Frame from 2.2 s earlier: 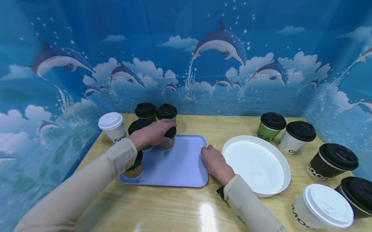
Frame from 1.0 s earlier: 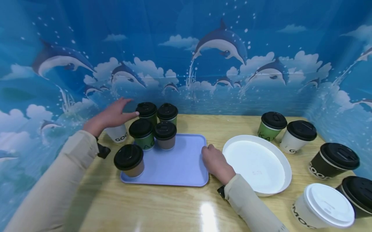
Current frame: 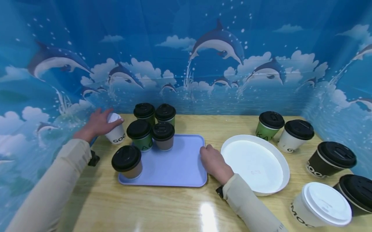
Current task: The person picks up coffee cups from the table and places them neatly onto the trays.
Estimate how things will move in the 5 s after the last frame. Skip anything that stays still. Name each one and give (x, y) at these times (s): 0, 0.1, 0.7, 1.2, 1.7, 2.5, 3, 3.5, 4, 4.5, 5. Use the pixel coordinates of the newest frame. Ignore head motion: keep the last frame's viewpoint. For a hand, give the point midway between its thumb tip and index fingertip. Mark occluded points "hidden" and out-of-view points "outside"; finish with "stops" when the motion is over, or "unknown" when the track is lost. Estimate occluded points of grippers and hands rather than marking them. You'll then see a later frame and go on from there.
white coffee cup with white lid: (115, 130) (115, 130) (115, 130) (116, 130) (115, 130) (107, 126) (103, 122) (103, 118) (115, 119) (133, 129) (142, 139)
left hand: (115, 114) (116, 114) (118, 116) (119, 116) (119, 115) (108, 111) (101, 105) (101, 100) (117, 103) (138, 114) (150, 125)

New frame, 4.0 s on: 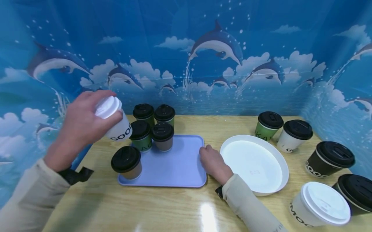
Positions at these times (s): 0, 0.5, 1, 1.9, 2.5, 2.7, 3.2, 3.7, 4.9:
white coffee cup with white lid: (114, 120) (131, 130) (141, 139) (151, 145) (157, 156) (159, 159) (160, 160) (161, 161) (158, 161)
left hand: (116, 103) (138, 115) (149, 125) (160, 140) (166, 151) (168, 155) (169, 155) (169, 157) (165, 137)

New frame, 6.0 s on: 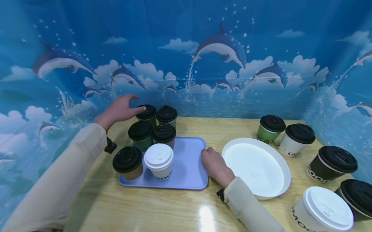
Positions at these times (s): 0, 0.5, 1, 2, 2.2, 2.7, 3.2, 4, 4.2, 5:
green coffee cup with black lid: (147, 115) (147, 115) (147, 115) (148, 115) (148, 115) (148, 115) (145, 113) (138, 100) (139, 99) (149, 96)

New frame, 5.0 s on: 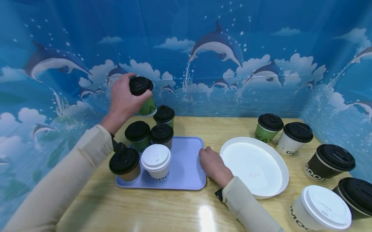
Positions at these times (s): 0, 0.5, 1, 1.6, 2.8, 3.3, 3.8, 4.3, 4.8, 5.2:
green coffee cup with black lid: (144, 96) (158, 101) (171, 108) (184, 115) (186, 132) (187, 136) stops
left hand: (141, 82) (158, 87) (174, 95) (187, 102) (192, 124) (192, 128) (192, 128) (189, 123) (173, 107) (168, 108)

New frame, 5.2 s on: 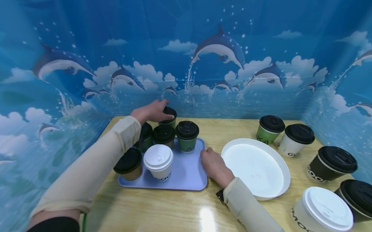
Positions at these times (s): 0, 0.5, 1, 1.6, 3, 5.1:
green coffee cup with black lid: (169, 118) (168, 117) (169, 117) (168, 117) (173, 106) (210, 145)
left hand: (170, 109) (168, 111) (171, 113) (171, 113) (175, 95) (203, 134)

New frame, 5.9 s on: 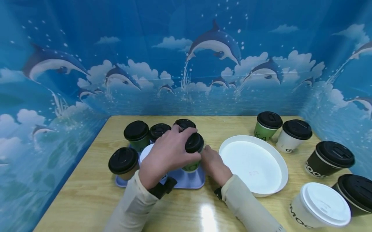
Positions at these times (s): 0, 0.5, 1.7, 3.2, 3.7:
green coffee cup with black lid: (192, 153) (190, 159) (189, 163) stops
left hand: (197, 142) (197, 149) (196, 153) (193, 154) (194, 155)

